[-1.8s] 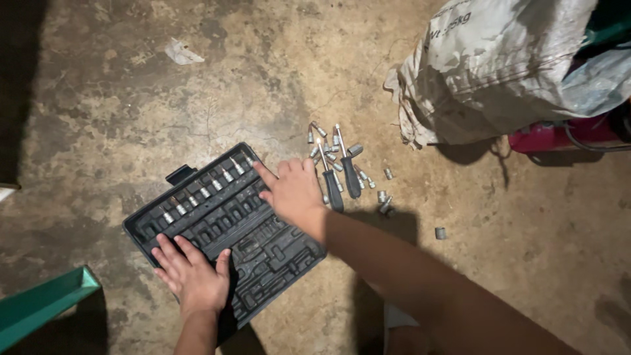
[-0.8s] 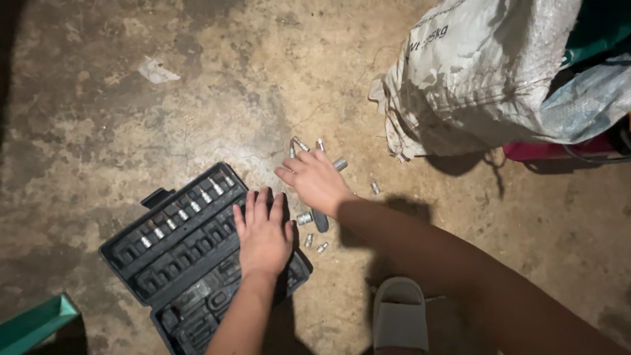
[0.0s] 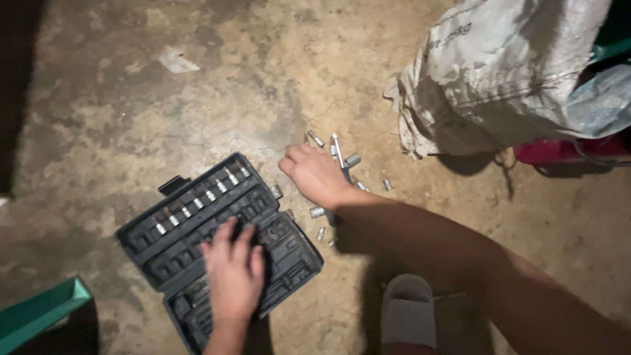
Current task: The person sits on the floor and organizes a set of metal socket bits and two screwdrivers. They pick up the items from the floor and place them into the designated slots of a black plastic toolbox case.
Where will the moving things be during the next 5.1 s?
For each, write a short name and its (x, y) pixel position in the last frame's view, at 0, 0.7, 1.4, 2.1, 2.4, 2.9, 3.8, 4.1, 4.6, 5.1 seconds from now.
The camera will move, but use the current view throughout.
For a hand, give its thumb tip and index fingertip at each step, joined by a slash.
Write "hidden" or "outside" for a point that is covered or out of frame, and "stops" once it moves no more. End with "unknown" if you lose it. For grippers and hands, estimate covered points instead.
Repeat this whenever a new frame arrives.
silver socket bit: hidden (178, 238) (163, 236) (149, 233) stops
left hand: (258, 249)/(250, 228) (194, 268)/(158, 253) (194, 271)/(162, 253) (195, 267)/(151, 251) (191, 263)/(162, 247) (199, 266)/(161, 250) (304, 251)/(281, 220) stops
right hand: (291, 175)/(286, 170) (175, 248)/(172, 233) (147, 251)/(147, 246) (158, 269)/(147, 239) (163, 268)/(151, 232) (243, 227)/(231, 191) (327, 203)/(321, 195) (306, 215)/(295, 204) (344, 152)/(339, 143) (310, 158)/(316, 147)

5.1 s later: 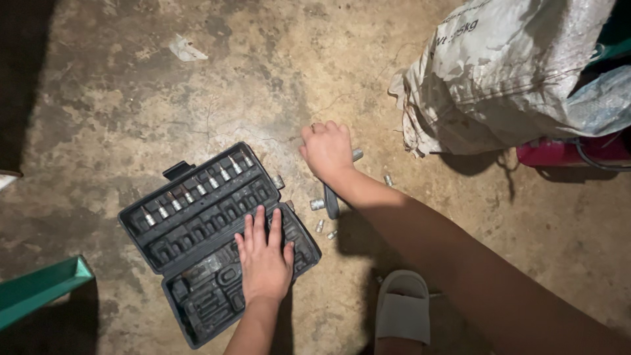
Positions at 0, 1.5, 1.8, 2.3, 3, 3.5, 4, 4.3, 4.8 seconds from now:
silver socket bit: hidden (149, 230) (144, 227) (136, 221) hidden hidden hidden hidden (132, 234)
left hand: (290, 244)/(274, 209) (187, 261)/(150, 236) (188, 262)/(159, 240) (190, 261)/(157, 240) (188, 258)/(151, 241) (191, 258)/(153, 239) (190, 252)/(140, 241) (193, 257)/(154, 239) (184, 252)/(147, 238)
right hand: (302, 150)/(308, 140) (137, 239)/(139, 230) (126, 237)/(131, 234) (133, 240)/(136, 235) (155, 243)/(132, 228) (141, 248)/(119, 230) (139, 258)/(130, 231) (142, 249)/(134, 232) (206, 256)/(179, 218)

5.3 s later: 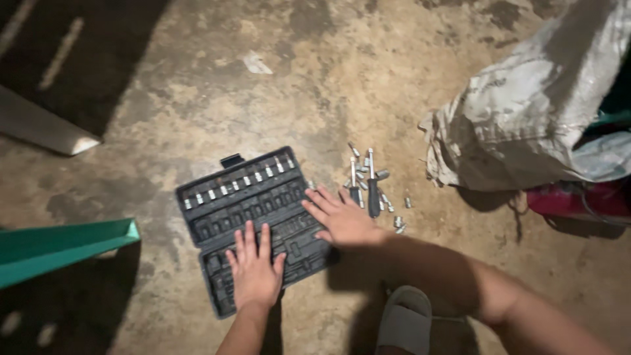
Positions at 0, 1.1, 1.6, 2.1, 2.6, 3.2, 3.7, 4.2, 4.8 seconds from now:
silver socket bit: (385, 198) (385, 198) (389, 195) (331, 190) hidden hidden hidden (304, 191) (304, 191)
left hand: (283, 255)/(262, 225) (373, 232)/(372, 199) (361, 230)/(351, 197) (318, 230)/(301, 203) (312, 230)/(297, 202) (315, 230)/(299, 202) (345, 231)/(332, 196) (350, 231)/(342, 199) (351, 228)/(344, 198)
right hand: (319, 238)/(305, 201) (392, 200)/(393, 186) (386, 198)/(387, 184) (333, 194)/(333, 186) (308, 203)/(307, 192) (310, 221)/(308, 197) (351, 202)/(342, 177) (368, 175)/(362, 162) (368, 173)/(365, 170)

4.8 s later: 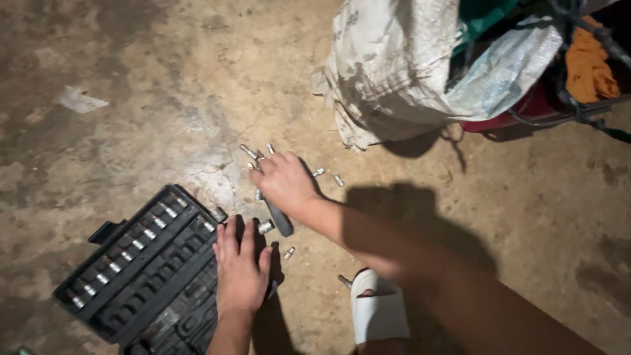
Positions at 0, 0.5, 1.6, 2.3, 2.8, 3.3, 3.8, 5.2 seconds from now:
silver socket bit: (273, 190) (273, 190) (273, 190) (273, 190) (273, 190) (273, 190) hidden (233, 221)
left hand: (269, 249)/(249, 221) (254, 256)/(232, 230) (224, 268)/(193, 248) (225, 266)/(195, 243) (230, 274)/(196, 250) (228, 291)/(191, 269) (245, 277)/(211, 254) (221, 285)/(189, 264)
right hand: (264, 181)/(261, 178) (248, 188)/(247, 180) (214, 255)/(199, 237) (211, 265)/(204, 238) (233, 272)/(213, 245) (244, 287)/(223, 257) (269, 216)/(257, 206) (232, 227)/(232, 215)

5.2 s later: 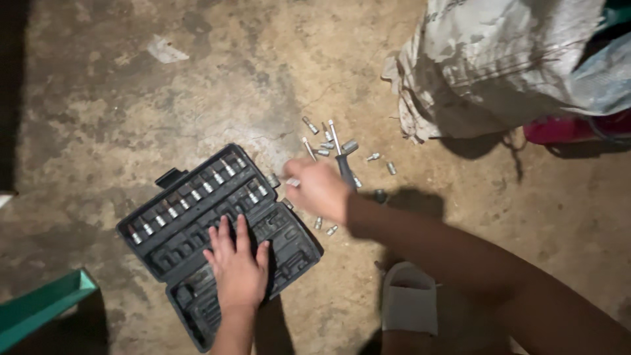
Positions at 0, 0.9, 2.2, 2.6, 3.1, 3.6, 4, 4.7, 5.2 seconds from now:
silver socket bit: (292, 181) hidden hidden hidden (245, 203) stops
left hand: (265, 243)/(238, 217) (267, 246)/(236, 216) (269, 244)/(238, 214) (270, 245)/(240, 214) (294, 243)/(277, 217) (305, 237)/(290, 210) (307, 238)/(289, 208) (260, 245)/(231, 222) (259, 248)/(230, 222)
right hand: (290, 187)/(290, 176) (246, 216)/(241, 208) (259, 236)/(254, 223) (266, 236)/(258, 214) (299, 238)/(282, 204) (326, 194)/(319, 186) (309, 177)/(307, 172) (256, 206)/(256, 200) (242, 222)/(241, 216)

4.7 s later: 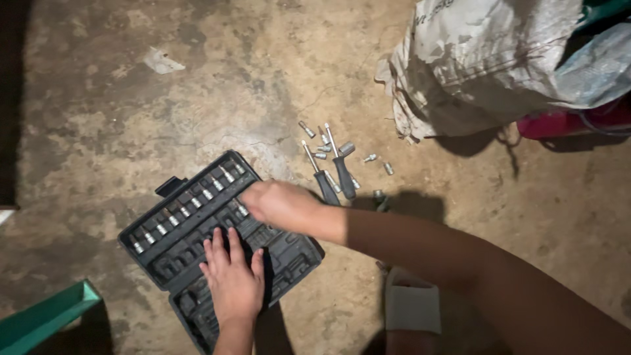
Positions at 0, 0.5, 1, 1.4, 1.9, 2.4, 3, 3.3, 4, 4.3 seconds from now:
silver socket bit: (320, 155) (320, 155) (320, 155) (320, 155) (320, 155) hidden hidden hidden (294, 171) (232, 213)
left hand: (259, 250)/(229, 229) (259, 254)/(228, 229) (260, 256)/(229, 229) (259, 255)/(228, 230) (265, 252)/(229, 229) (311, 229)/(287, 200) (335, 223)/(317, 192) (334, 221)/(315, 190) (251, 251)/(219, 231) (249, 251)/(215, 232)
right hand: (255, 212)/(254, 206) (240, 228)/(239, 223) (256, 250)/(235, 224) (249, 253)/(235, 224) (278, 249)/(260, 217) (326, 170)/(319, 161) (329, 155)/(326, 152) (326, 158)/(328, 158) (301, 178)/(298, 173) (235, 220)/(231, 213)

